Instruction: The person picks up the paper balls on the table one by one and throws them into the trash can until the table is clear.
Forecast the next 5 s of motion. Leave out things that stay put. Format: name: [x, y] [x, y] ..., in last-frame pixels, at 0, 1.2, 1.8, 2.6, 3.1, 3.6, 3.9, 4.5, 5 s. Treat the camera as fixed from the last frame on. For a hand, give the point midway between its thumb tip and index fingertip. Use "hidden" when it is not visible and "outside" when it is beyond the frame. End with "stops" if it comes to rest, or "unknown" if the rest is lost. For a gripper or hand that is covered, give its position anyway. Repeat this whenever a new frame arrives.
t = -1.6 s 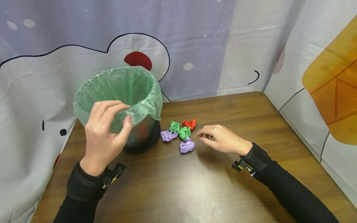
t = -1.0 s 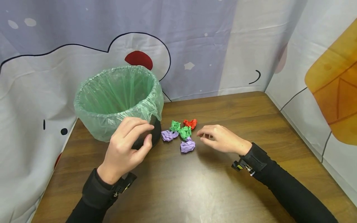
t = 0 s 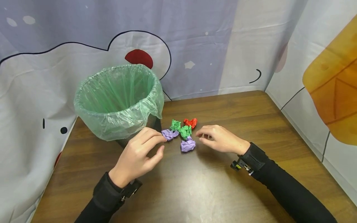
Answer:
purple crumpled paper ball: [188, 145] [188, 145] [190, 148] [194, 150] [195, 144] [192, 129] [189, 122] [179, 102] [168, 85]
left hand: [162, 142] [168, 150] [166, 150] [167, 151] [167, 152] [166, 153] [166, 153] [168, 154] [170, 156]
right hand: [195, 138] [188, 141] [187, 147] [190, 149] [191, 144] [188, 130] [185, 123] [177, 104] [166, 87]

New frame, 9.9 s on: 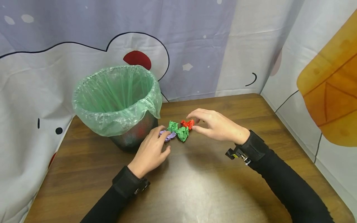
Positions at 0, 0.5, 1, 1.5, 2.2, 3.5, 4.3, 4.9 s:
purple crumpled paper ball: [168, 136] [168, 136] [173, 134] [173, 135] [174, 139] [174, 135] [177, 131] [163, 115]
left hand: [168, 139] [170, 137] [172, 137] [170, 139] [170, 141] [171, 132] [174, 129] [161, 114]
right hand: [188, 124] [190, 128] [193, 128] [192, 128] [192, 128] [193, 128] [196, 129] [196, 129]

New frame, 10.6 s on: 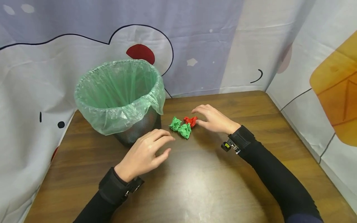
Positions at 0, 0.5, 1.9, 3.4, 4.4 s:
red crumpled paper ball: [190, 121] [190, 121] [196, 123] [193, 103] [181, 86]
right hand: [192, 117] [190, 117] [191, 124] [188, 104] [176, 88]

